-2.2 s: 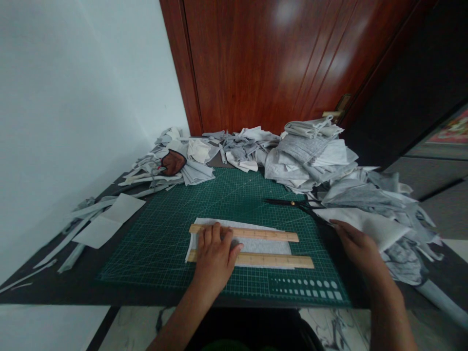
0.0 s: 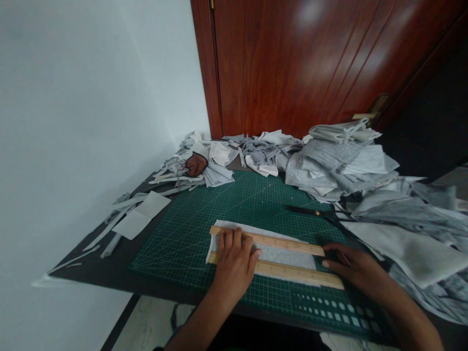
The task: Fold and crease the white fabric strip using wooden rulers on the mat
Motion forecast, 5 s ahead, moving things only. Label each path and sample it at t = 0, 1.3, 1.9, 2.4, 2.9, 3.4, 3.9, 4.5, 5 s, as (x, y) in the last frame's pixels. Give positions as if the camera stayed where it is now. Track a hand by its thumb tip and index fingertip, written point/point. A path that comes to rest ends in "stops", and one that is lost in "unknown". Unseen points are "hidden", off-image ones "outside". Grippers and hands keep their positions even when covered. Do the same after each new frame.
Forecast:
pink tailor's chalk: hidden hidden (293, 279) outside (223, 223) (219, 220) (216, 223) hidden hidden
left hand: (254, 250)/(252, 246) (255, 250)/(251, 244) (254, 250)/(251, 246) (257, 257)/(251, 245) (256, 260)/(253, 240) (259, 261)/(252, 246) (259, 262)/(254, 244) (262, 264)/(253, 240) (264, 265)/(252, 239)
right hand: (324, 259)/(321, 251) (320, 254)/(318, 244) (277, 283)/(278, 278) outside (222, 227)/(223, 225) (220, 221)/(216, 223) (215, 224)/(213, 227) (217, 226)/(215, 230) (228, 229)/(228, 232)

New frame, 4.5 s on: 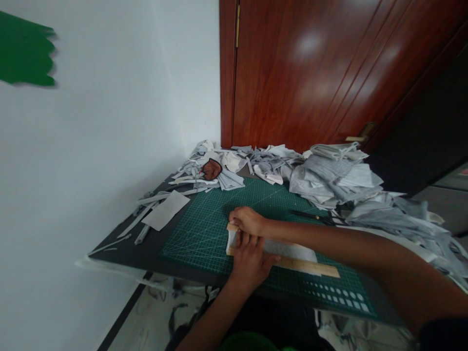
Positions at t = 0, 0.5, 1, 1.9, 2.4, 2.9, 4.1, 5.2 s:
pink tailor's chalk: hidden hidden hidden hidden (290, 226) (251, 215) (241, 224) (233, 221)
left hand: (273, 254)/(266, 234) (275, 255)/(265, 233) (278, 255)/(265, 236) (276, 253)/(265, 238) (280, 257)/(265, 238) (280, 257)/(266, 238) (283, 262)/(266, 232) (283, 265)/(266, 231)
right hand: (232, 222)/(231, 226) (242, 226)/(243, 228) (256, 227)/(254, 229) (321, 237)/(320, 246) (291, 223)/(290, 228) (248, 217)/(247, 218) (242, 223)/(239, 227) (239, 224)/(237, 228)

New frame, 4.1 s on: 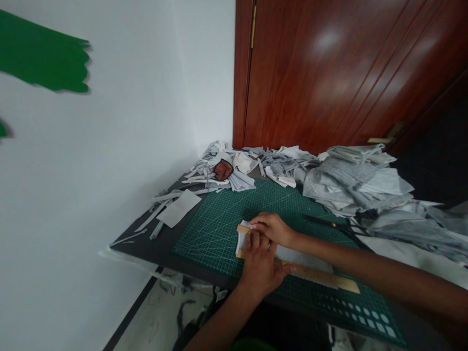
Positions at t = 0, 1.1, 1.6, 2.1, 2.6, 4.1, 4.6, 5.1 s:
left hand: (295, 269)/(278, 236) (296, 272)/(278, 235) (296, 272)/(278, 236) (294, 270)/(278, 237) (296, 271)/(278, 236) (289, 261)/(278, 245) (288, 258)/(279, 246) (279, 250)/(275, 240)
right hand: (253, 225)/(250, 229) (249, 225)/(247, 230) (252, 224)/(246, 225) (248, 225)/(246, 229) (249, 225)/(247, 229) (306, 270)/(301, 266) (303, 268)/(298, 269) (303, 268)/(298, 271)

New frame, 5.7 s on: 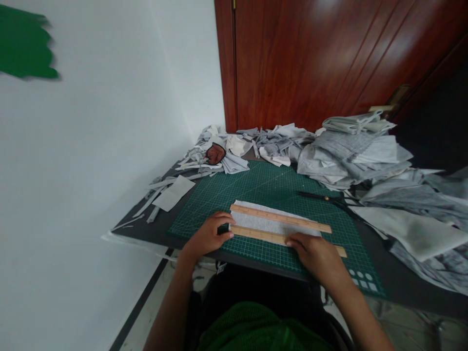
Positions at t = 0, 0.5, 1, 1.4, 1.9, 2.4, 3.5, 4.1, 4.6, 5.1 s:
left hand: (230, 233)/(237, 226) (230, 234)/(232, 229) (226, 228)/(230, 231) (226, 229)/(231, 228) (225, 229)/(233, 225) (225, 229)/(233, 226) (226, 229)/(234, 227) (231, 229)/(235, 228) (242, 223)/(240, 225) (264, 237)/(271, 237)

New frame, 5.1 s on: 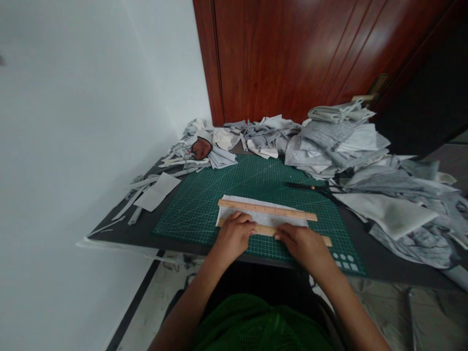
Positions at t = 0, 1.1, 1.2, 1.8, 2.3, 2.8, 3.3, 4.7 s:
left hand: (253, 230)/(260, 230) (253, 226)/(261, 226) (253, 226)/(260, 225) (253, 224)/(261, 227) (251, 236)/(257, 228) (248, 237)/(258, 227) (245, 240)/(258, 229) (248, 234)/(258, 228)
right hand: (280, 233)/(278, 233) (312, 236)/(304, 235) (313, 236)/(304, 236) (311, 237)/(304, 235) stops

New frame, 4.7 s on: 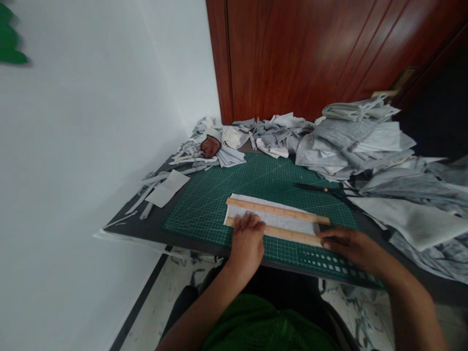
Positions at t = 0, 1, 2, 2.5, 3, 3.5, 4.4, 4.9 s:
pink tailor's chalk: hidden (332, 225) (324, 227) (320, 228) (320, 228) stops
right hand: (322, 244)/(317, 241) (330, 228)/(326, 217) (326, 227)/(319, 227) (321, 228)/(315, 231) (324, 227)/(317, 230) (324, 229)/(319, 233) stops

